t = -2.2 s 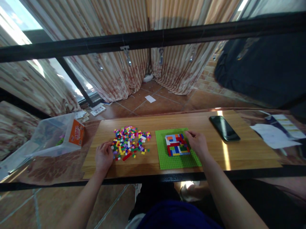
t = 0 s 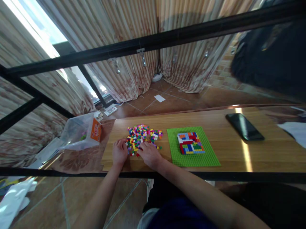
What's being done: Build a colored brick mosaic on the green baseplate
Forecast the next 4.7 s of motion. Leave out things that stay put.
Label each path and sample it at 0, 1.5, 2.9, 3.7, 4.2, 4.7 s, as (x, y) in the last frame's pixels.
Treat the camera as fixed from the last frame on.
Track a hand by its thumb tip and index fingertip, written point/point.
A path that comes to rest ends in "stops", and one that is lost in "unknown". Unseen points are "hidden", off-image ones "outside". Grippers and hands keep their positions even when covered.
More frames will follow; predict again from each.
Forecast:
long red brick: (139, 153) (158, 135) (156, 131) (207, 135) (199, 133) (198, 137)
right hand: (139, 153)/(140, 154) (153, 137)/(156, 138) (154, 134)/(153, 135) (204, 137)/(205, 136) (202, 135)/(198, 133) (200, 137)/(197, 136)

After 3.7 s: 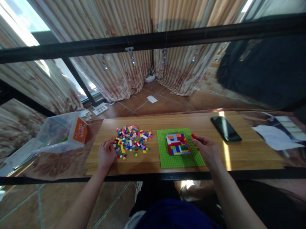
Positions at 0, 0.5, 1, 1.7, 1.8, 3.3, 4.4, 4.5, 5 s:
long red brick: (194, 137) (187, 135) (185, 138) stops
right hand: (191, 139)/(192, 138) (190, 137)/(186, 135) (188, 139)/(185, 138) (185, 138)/(183, 137) (185, 138)/(183, 138) (184, 133)/(181, 135) (180, 134)/(180, 136) (181, 134)/(179, 137) (183, 135)/(180, 136)

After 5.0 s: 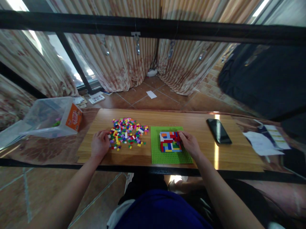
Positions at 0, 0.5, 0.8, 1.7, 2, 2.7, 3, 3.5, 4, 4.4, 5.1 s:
small blue brick: hidden hidden hidden (142, 130) (141, 131) (153, 139) (169, 146) (187, 144) (181, 141) (179, 141) (172, 141)
right hand: (179, 133)/(176, 133) (177, 137)/(176, 134) (181, 134)/(180, 132) (141, 131)/(141, 132) (141, 131)/(141, 133) (152, 142)/(152, 137) (169, 148)/(168, 145) (187, 145)/(186, 142) (184, 142)/(182, 142) (180, 141)/(180, 141) (174, 139)/(171, 141)

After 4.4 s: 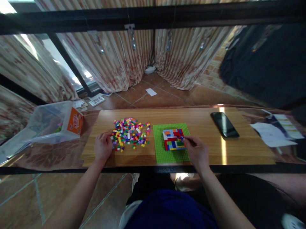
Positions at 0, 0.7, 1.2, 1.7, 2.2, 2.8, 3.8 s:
small blue brick: (183, 138) (175, 138) (182, 135) (177, 134) (177, 134) (179, 132) (179, 132)
small pink brick: hidden hidden hidden hidden hidden (147, 129) (137, 129)
right hand: (184, 138)/(184, 138) (178, 137)/(175, 138) (183, 135)/(181, 134) (178, 133)/(180, 130) (177, 133)/(179, 130) (159, 145)/(156, 144) (136, 131)/(137, 131)

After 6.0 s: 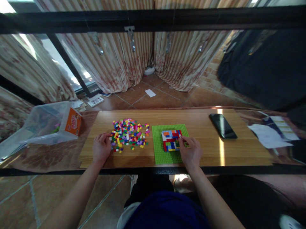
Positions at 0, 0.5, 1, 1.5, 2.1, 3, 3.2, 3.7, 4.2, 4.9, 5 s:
small pink brick: (180, 136) (186, 134) (180, 133) (180, 133) hidden hidden hidden hidden hidden hidden hidden
small light purple brick: hidden hidden hidden hidden hidden (144, 142) (144, 142) (141, 144) (142, 139) (172, 143) (178, 144)
right hand: (181, 138)/(180, 138) (187, 134)/(185, 134) (180, 132)/(179, 133) (182, 133)/(179, 133) (164, 146)/(182, 132) (177, 148)/(173, 127) (176, 145)/(175, 125) (139, 146)/(140, 142) (140, 141)/(137, 139) (173, 145)/(171, 141) (178, 146)/(176, 142)

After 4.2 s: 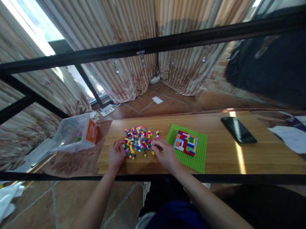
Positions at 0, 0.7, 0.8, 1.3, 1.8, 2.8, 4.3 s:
small light purple brick: (153, 145) (184, 149) (191, 150) (199, 144) (188, 139) (185, 137) (188, 140)
right hand: (153, 147)/(150, 145) (186, 151)/(184, 146) (191, 152)/(189, 147) (201, 146)/(200, 144) (191, 140)/(189, 138) (188, 134)/(191, 131) (189, 136)/(192, 134)

